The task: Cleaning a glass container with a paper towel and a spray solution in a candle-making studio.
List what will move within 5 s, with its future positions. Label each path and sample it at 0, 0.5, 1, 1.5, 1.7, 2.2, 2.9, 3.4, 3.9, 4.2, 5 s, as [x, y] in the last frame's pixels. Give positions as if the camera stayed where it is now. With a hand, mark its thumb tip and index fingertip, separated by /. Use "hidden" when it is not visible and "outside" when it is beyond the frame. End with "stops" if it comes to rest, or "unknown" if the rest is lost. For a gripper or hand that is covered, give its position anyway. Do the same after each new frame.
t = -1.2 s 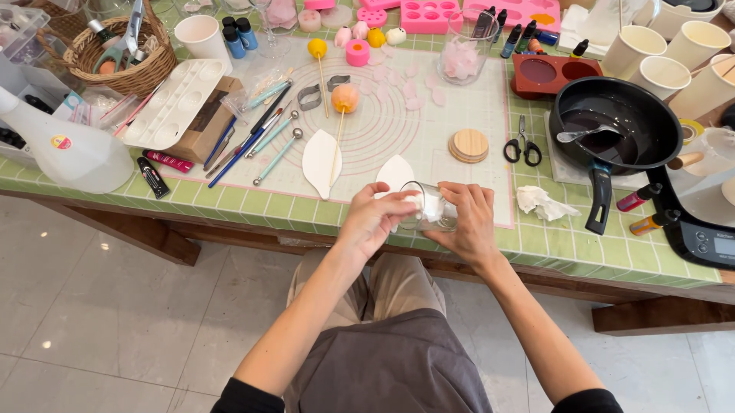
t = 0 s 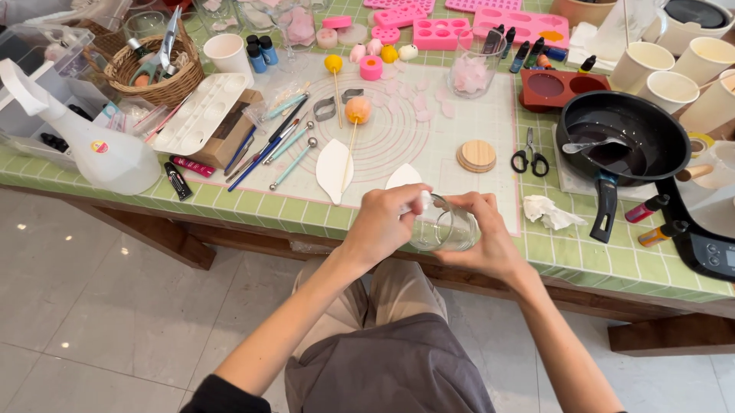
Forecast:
clear glass container: [444, 224] [443, 209] [455, 157] [458, 162] [458, 162] [458, 162] [458, 162] [465, 123] [520, 113] [555, 126] [559, 145]
small wad of white paper towel: [418, 203] [403, 203] [389, 215] [528, 195] [548, 213] hidden hidden hidden hidden hidden hidden
crumpled white paper towel: [551, 213] [551, 213] [551, 213] [551, 213] [551, 213] [576, 218] [618, 225] [630, 238] stops
left hand: [412, 211]/[415, 210] [416, 200]/[406, 198] [393, 210]/[381, 200] [524, 202]/[534, 186] [546, 218]/[546, 207] [570, 253]/[597, 239] [461, 175]/[443, 99] [453, 112]/[454, 45] [545, 88]/[515, 19] [586, 113]/[547, 6] [590, 133]/[544, 24]
right hand: [441, 255]/[449, 204] [432, 236]/[454, 191] [427, 171]/[475, 155] [519, 269]/[520, 262] [586, 280]/[589, 272] [601, 254]/[608, 235] [622, 236]/[624, 224] [667, 243]/[670, 239] [568, 182]/[607, 140] [525, 165]/[574, 109] [535, 173]/[551, 134]

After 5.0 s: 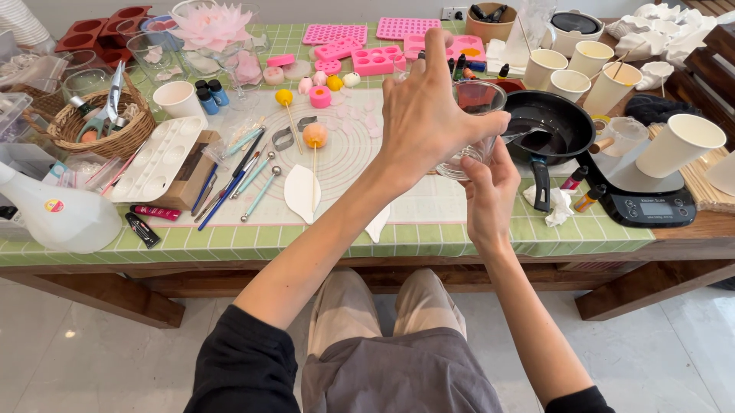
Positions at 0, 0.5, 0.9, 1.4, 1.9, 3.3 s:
clear glass container: [473, 131] [470, 134] [469, 138] [480, 139] [487, 148] [481, 165]
left hand: [499, 121]/[444, 40] [496, 124]/[444, 46] [495, 125]/[443, 53] [504, 133]/[454, 56] [514, 139]/[462, 64] [480, 204]/[454, 109]
right hand: [465, 161]/[471, 127] [467, 158]/[469, 130] [466, 166]/[468, 133] [472, 165]/[472, 139] [489, 163]/[478, 146] [520, 174]/[469, 159]

